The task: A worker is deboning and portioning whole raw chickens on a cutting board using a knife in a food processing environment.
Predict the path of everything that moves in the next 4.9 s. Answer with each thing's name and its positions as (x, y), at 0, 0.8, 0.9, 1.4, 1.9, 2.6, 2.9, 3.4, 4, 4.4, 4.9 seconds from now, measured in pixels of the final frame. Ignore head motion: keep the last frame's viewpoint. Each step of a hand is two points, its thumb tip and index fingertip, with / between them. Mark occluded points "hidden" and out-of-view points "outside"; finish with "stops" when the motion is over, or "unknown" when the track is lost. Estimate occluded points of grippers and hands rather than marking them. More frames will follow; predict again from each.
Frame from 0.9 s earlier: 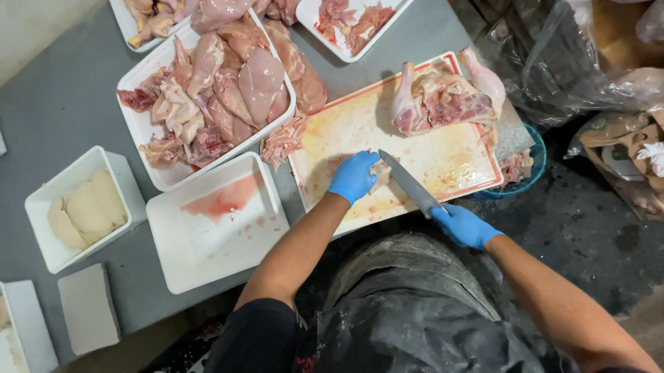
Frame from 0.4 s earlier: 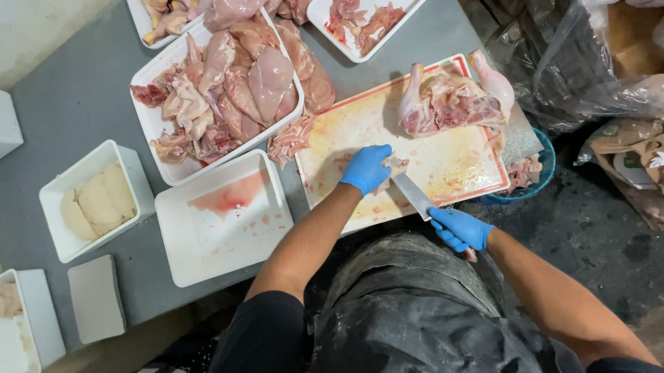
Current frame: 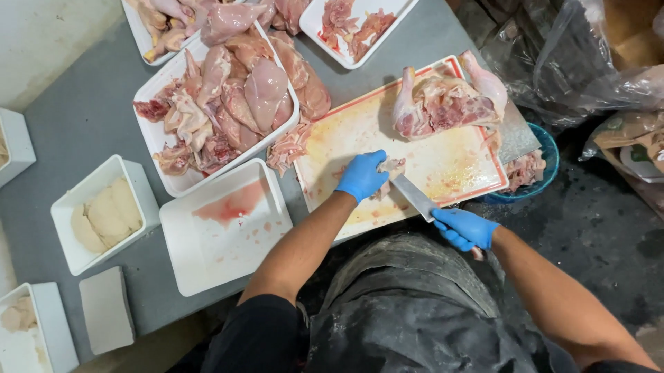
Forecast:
large kitchen knife: (418, 200) (401, 189) (409, 196) (428, 195) (421, 193) (405, 195) (419, 201) (445, 194) (442, 191) (427, 196) (404, 178)
raw chicken thigh piece: (386, 173) (388, 186) (387, 185) (379, 168) (367, 182) (377, 180) (366, 176) (385, 172) (375, 179) (378, 173) (385, 172)
pale chicken skin scrap: hidden hidden hidden hidden hidden (391, 157) (372, 123) hidden hidden hidden hidden
left hand: (385, 175)/(384, 164) (400, 170)/(406, 162) (396, 165)/(400, 156) (365, 173)/(367, 161) (373, 170)/(367, 161) (384, 165)/(383, 152) (375, 140)/(367, 123) (380, 184)/(376, 154) (367, 181)/(368, 161) (384, 196)/(361, 165) (387, 192)/(366, 164)
right hand: (430, 211)/(445, 228) (409, 194)/(420, 211) (424, 203)/(438, 220) (444, 213)/(461, 230) (438, 212)/(449, 226) (416, 204)/(431, 222) (444, 220)/(462, 235) (464, 216)/(468, 231) (463, 215)/(468, 227) (450, 219)/(457, 231) (416, 190)/(425, 208)

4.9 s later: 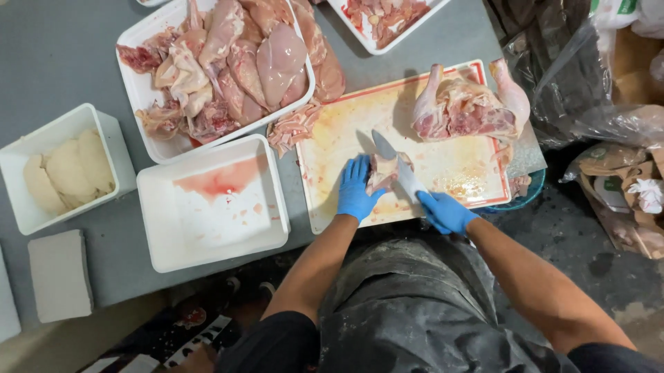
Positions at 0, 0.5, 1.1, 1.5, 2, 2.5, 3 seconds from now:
large kitchen knife: (408, 180) (410, 195) (382, 182) (389, 183) (414, 174) (428, 183) (483, 208)
raw chicken thigh piece: (386, 171) (390, 176) (397, 177) (398, 176) (399, 172) (387, 183) (387, 183)
small chicken trimming: hidden hidden hidden hidden (374, 161) (370, 94) (439, 46)
left hand: (386, 191)/(369, 160) (386, 193)/(372, 161) (384, 194)/(376, 165) (383, 194)/(376, 162) (374, 159)/(375, 163) (363, 108)/(349, 87) (401, 128)/(400, 124)
right hand: (419, 195)/(425, 214) (420, 206)/(432, 224) (400, 198)/(413, 214) (409, 207)/(417, 210) (419, 202)/(438, 199) (432, 214)/(448, 212) (485, 243)/(482, 251)

